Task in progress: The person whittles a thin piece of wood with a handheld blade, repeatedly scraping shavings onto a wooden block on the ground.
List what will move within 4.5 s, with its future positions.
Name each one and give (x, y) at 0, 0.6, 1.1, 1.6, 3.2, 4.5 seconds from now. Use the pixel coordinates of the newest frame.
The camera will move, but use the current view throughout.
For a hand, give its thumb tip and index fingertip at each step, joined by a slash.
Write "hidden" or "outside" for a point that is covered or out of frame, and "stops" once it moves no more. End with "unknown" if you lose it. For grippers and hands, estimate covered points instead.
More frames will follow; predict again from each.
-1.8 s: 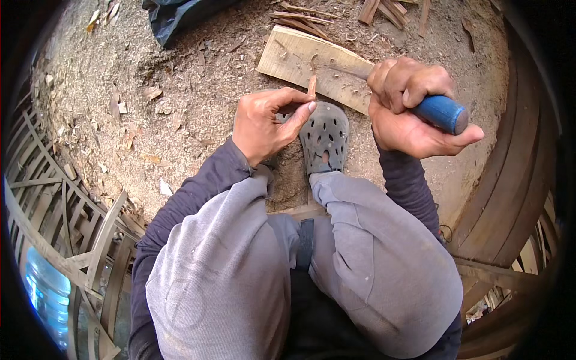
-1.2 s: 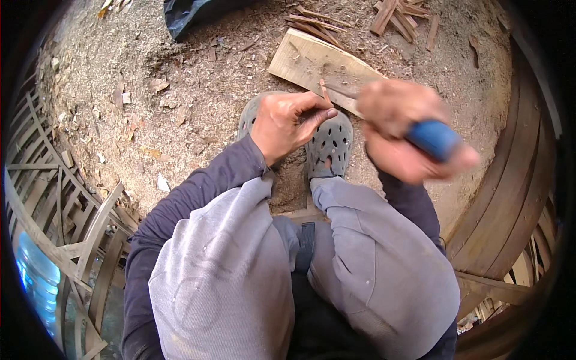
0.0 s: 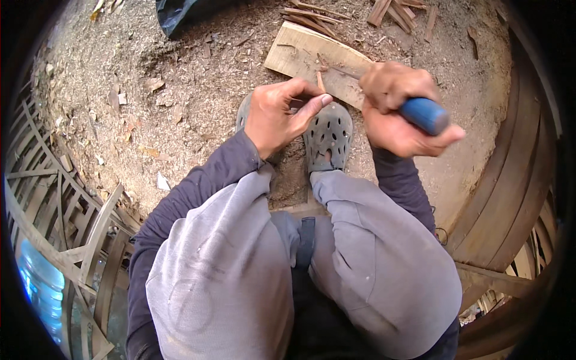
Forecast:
blue-handled chisel: (418, 112) (387, 114) (385, 113) (427, 128) (406, 116) (365, 105)
left hand: (324, 99)/(322, 92) (326, 108)/(322, 100) (326, 100)/(325, 91) (329, 100)/(323, 92) (323, 97)/(313, 96) (319, 90)/(310, 91)
right hand: (471, 148)/(387, 97) (471, 182)/(377, 125) (472, 169)/(382, 130) (477, 174)/(394, 114) (493, 192)/(411, 124) (420, 136)/(345, 93)

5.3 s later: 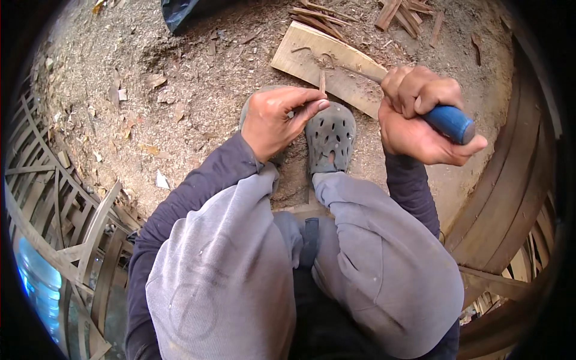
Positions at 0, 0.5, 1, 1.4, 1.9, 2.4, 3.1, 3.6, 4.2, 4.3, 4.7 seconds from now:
blue-handled chisel: (443, 120) (444, 138) (395, 100) (393, 118) (430, 119) (417, 122) (367, 105) (449, 120) (376, 109) (441, 129) (381, 106)
left hand: (324, 102)/(325, 94) (326, 96)/(320, 92) (332, 95)/(325, 92) (336, 96)/(326, 92) (329, 97)/(320, 95) (330, 95)/(320, 95) (327, 96)/(318, 93) (325, 101)/(323, 92) (326, 98)/(324, 90) (328, 99)/(326, 92) (328, 102)/(329, 92)
right hand: (489, 158)/(419, 106) (496, 197)/(417, 135) (460, 131)/(376, 94) (420, 138)/(353, 92) (469, 154)/(396, 93) (480, 162)/(386, 125) (414, 131)/(346, 96) (495, 164)/(432, 105) (459, 156)/(366, 107) (491, 173)/(395, 113) (454, 145)/(367, 113)

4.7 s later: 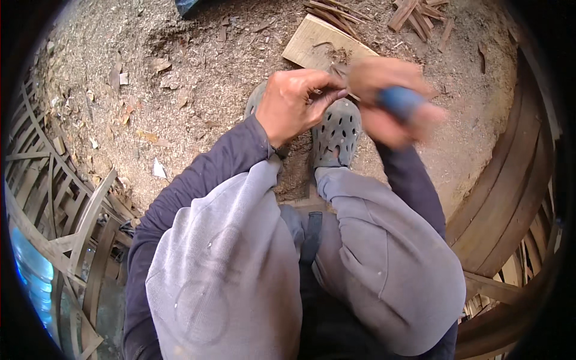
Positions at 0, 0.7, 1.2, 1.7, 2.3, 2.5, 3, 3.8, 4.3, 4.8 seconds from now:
blue-handled chisel: (397, 101) (447, 117) (471, 139) (413, 114) (447, 125) (469, 160) (431, 115) (451, 131) (451, 121) (397, 104)
thin wooden stick: (340, 78) (333, 78) stops
right hand: (466, 141)/(381, 107) (497, 161)/(420, 106) (503, 151)/(423, 106) (462, 142)/(380, 98) (497, 169)/(426, 116) (500, 173)/(421, 117) (484, 151)/(395, 103) (495, 175)/(427, 115) (502, 162)/(416, 107) (452, 137)/(374, 99)

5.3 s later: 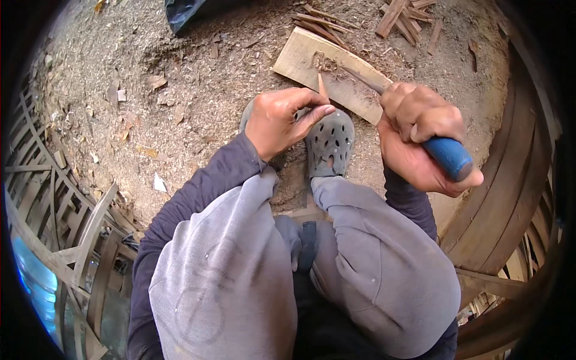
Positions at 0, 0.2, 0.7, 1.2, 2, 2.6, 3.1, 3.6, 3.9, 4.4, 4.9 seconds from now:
blue-handled chisel: (443, 153) (434, 134) (434, 126) (426, 113) (394, 106) (406, 111) (448, 145) (401, 130) (411, 114) (386, 103) (394, 123)
right hand: (485, 194)/(412, 133) (484, 174)/(409, 121) (484, 165)/(408, 113) (499, 153)/(415, 109) (451, 131)/(370, 100) (451, 136)/(367, 101) (497, 187)/(419, 131) (464, 160)/(377, 121) (462, 140)/(376, 109) (437, 122)/(361, 93) (458, 159)/(369, 118)

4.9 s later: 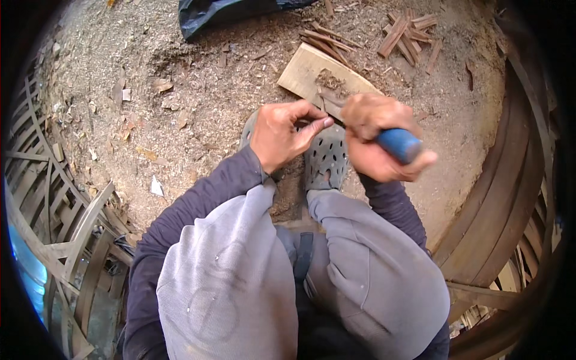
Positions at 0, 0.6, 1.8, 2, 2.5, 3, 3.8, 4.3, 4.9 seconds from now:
blue-handled chisel: (394, 142) (388, 151) (390, 171) (373, 165) (334, 158) (431, 183) (360, 166) (457, 171) (395, 133)
thin wooden stick: (323, 106) (324, 106) (326, 110) (324, 108) (315, 106) (322, 104) (322, 111) (329, 96) (349, 113)
left hand: (325, 119)/(321, 114) (324, 117)/(321, 112) (323, 118)/(318, 114) (327, 121)/(320, 115) (317, 118)/(312, 113) (328, 122)/(318, 117) (320, 119)/(318, 114) (313, 123)/(306, 117) (324, 128)/(323, 114)
right hand: (452, 177)/(371, 136) (417, 156)/(351, 123) (405, 181)/(350, 141) (401, 186)/(345, 141) (353, 183)/(323, 139) (469, 220)/(404, 165) (383, 180)/(341, 141) (483, 222)/(434, 153) (361, 110)/(362, 102)

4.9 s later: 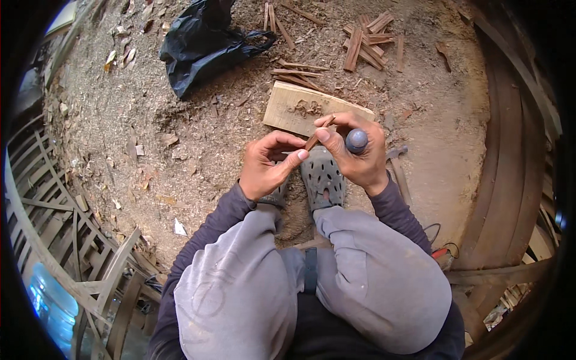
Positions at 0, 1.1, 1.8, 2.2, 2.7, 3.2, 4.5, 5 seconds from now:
blue-handled chisel: (356, 140) (430, 130) (420, 133) (457, 163) (437, 152) (424, 166) (387, 147) (407, 139)
left hand: (303, 153)/(301, 141) (311, 152)/(305, 148) (316, 154)/(313, 149) (324, 146)/(320, 144) (328, 145)/(323, 143) (322, 145)/(318, 143) (318, 145)/(314, 143) (316, 148)/(314, 143)
right hand: (320, 130)/(321, 123) (483, 166)/(424, 86) (470, 153)/(404, 127) (482, 210)/(408, 153) (491, 199)/(401, 149) (436, 181)/(364, 141) (437, 194)/(363, 143) (461, 174)/(383, 134)

